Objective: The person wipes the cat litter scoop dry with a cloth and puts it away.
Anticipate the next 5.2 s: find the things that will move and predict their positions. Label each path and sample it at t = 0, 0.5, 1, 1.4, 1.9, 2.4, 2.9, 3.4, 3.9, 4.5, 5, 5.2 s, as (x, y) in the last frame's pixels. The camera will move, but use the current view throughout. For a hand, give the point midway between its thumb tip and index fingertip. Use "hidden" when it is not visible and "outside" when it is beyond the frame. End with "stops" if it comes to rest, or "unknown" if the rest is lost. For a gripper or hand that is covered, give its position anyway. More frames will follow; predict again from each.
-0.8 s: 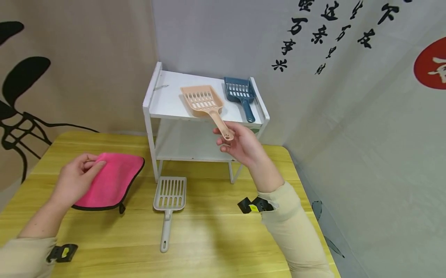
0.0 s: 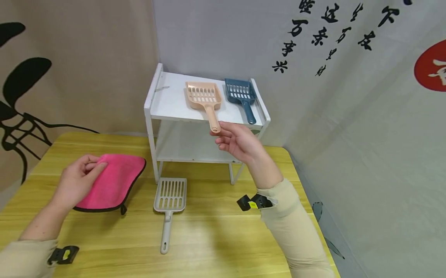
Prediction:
white litter scoop: (169, 205) (169, 205) (169, 205) (169, 205) (169, 205) (169, 205) (169, 205) (170, 201) (171, 199) (180, 196) (188, 195) (190, 194)
pink cloth with black edging: (111, 183) (112, 183) (112, 183) (111, 183) (110, 184) (109, 185) (112, 187) (112, 187) (110, 188) (114, 187) (118, 189) (121, 190)
left hand: (101, 163) (101, 163) (101, 163) (100, 164) (100, 165) (99, 166) (102, 167) (103, 168) (101, 169) (106, 168) (114, 170) (118, 171)
right hand: (213, 125) (210, 124) (211, 120) (213, 135) (192, 186) (171, 214) (171, 210) (173, 207) (172, 206) (180, 203) (196, 201) (200, 200)

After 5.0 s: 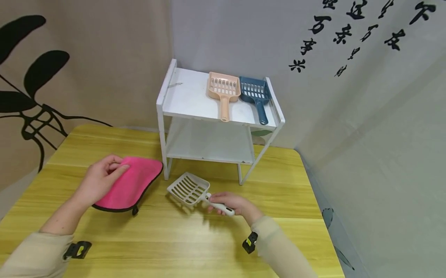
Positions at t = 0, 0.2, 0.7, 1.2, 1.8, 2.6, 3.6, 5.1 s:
white litter scoop: (197, 194) (199, 193) (204, 201) (201, 203) (206, 197) (199, 204) stops
pink cloth with black edging: (128, 184) (131, 185) (144, 192) (171, 196) (180, 192) (155, 198) (166, 193) (159, 198)
left hand: (125, 165) (129, 166) (146, 175) (179, 189) (192, 206) (164, 183) (182, 192) (168, 178)
right hand: (204, 200) (208, 200) (215, 203) (210, 207) (210, 203) (209, 207) (201, 208) (210, 212)

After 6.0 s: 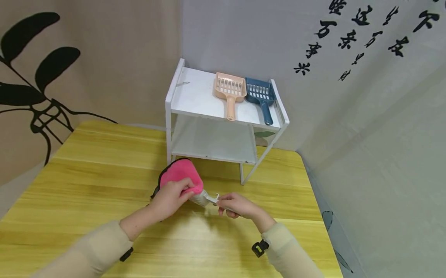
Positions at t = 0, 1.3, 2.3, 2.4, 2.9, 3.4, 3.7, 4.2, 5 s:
white litter scoop: (203, 198) (205, 199) (205, 195) (206, 194) (211, 191) (210, 191) (209, 193) (204, 198) (204, 186)
pink cloth with black edging: (178, 181) (167, 190) (175, 186) (172, 189) (171, 203) (166, 204) (160, 203) (148, 193) (130, 180)
left hand: (189, 190) (173, 176) (181, 182) (178, 180) (183, 194) (178, 188) (169, 182) (149, 172) (126, 158)
right hand: (213, 207) (216, 208) (215, 206) (217, 205) (217, 201) (216, 202) (218, 204) (219, 210) (226, 192)

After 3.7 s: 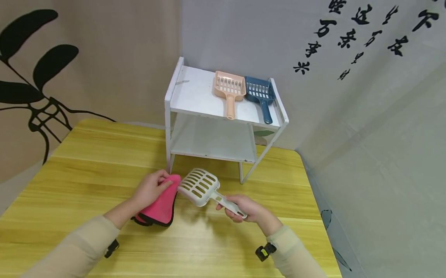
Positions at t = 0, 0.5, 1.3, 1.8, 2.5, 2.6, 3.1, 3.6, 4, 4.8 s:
white litter scoop: (208, 192) (203, 197) (204, 185) (204, 153) (201, 113) (199, 111) (195, 96) (198, 92) (199, 90) (196, 81)
pink cloth with black edging: (160, 202) (148, 192) (129, 179) (131, 180) (133, 181) stops
left hand: (168, 181) (148, 171) (125, 156) (126, 157) (129, 159) (129, 159) (130, 161) stops
right hand: (217, 203) (218, 208) (226, 191) (231, 164) (217, 132) (213, 129) (199, 116) (197, 121) (196, 124) (192, 114)

